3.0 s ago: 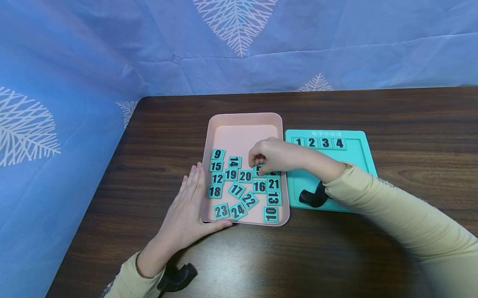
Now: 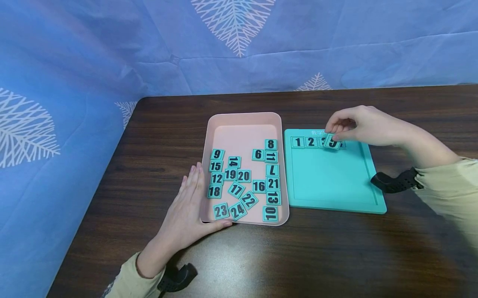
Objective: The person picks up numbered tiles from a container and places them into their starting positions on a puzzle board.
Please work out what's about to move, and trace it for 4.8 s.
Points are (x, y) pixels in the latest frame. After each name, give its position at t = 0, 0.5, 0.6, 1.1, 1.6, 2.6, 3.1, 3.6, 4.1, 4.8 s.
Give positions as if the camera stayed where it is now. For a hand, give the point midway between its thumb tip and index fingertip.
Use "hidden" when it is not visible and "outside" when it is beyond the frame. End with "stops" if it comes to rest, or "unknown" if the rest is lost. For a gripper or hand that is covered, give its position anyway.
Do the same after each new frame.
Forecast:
teal number 5 tile: (333, 142) (350, 142) stops
right hand: (335, 136) (353, 135) (355, 135) (358, 136) (355, 136) (352, 134) (326, 125) (281, 135) (262, 151) (259, 155)

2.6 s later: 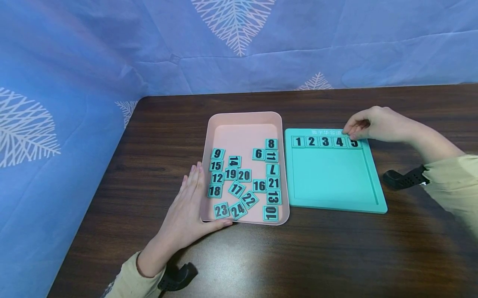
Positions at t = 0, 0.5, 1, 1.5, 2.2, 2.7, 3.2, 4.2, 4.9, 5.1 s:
teal number 6 tile: (258, 154) (258, 154) (258, 154) (258, 154) (257, 155) (258, 157) (258, 157) (283, 138) (300, 151) (300, 152)
right hand: (353, 133) (327, 125) (281, 135) (262, 150) (259, 155) (262, 155) (262, 155) (289, 135) (303, 145) (303, 147)

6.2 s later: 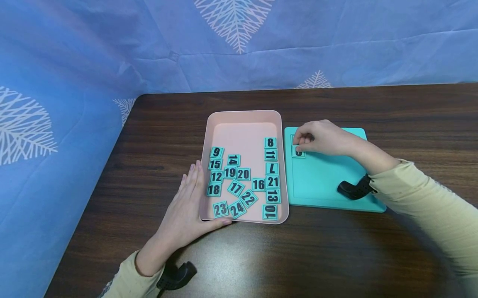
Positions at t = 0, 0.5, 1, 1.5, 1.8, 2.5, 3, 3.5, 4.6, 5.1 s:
teal number 7 tile: (272, 168) (272, 168) (272, 168) (272, 168) (272, 168) (271, 167) (267, 167) (270, 154) (313, 146) (316, 151)
right hand: (302, 148) (302, 147) (286, 141) (268, 165) (270, 169) (274, 168) (273, 161) (279, 149) (322, 140) (324, 146)

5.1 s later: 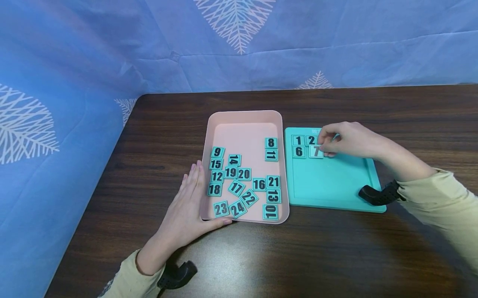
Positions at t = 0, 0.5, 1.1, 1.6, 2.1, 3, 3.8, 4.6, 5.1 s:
teal number 8 tile: (271, 142) (271, 142) (271, 142) (271, 142) (271, 142) (270, 144) (269, 145) (278, 137) (301, 138)
right hand: (325, 146) (323, 148) (322, 148) (310, 137) (281, 132) (270, 142) (271, 145) (281, 134) (304, 134)

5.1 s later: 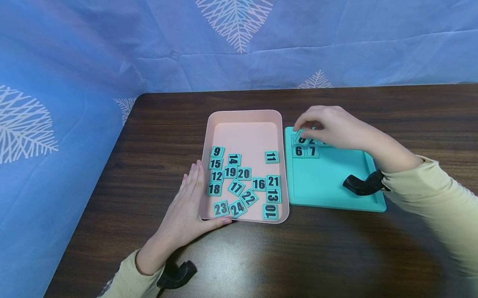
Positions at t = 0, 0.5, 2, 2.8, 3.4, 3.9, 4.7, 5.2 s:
teal number 8 tile: (302, 137) (325, 146) (327, 152) stops
right hand: (305, 133) (326, 139) (327, 147) (326, 146) (314, 136) (272, 129) (224, 139) (224, 152)

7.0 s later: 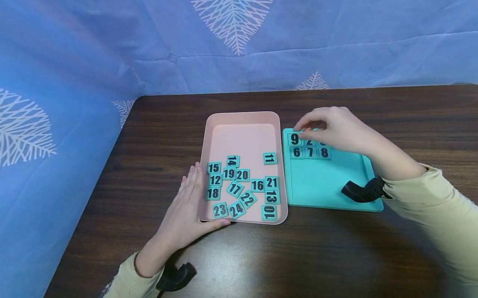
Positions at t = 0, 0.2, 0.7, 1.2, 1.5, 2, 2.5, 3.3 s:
teal number 9 tile: (295, 139) (310, 139) (337, 146) (341, 152) stops
right hand: (305, 133) (319, 134) (345, 139) (349, 145) (348, 147) (346, 148) (344, 146) (309, 140)

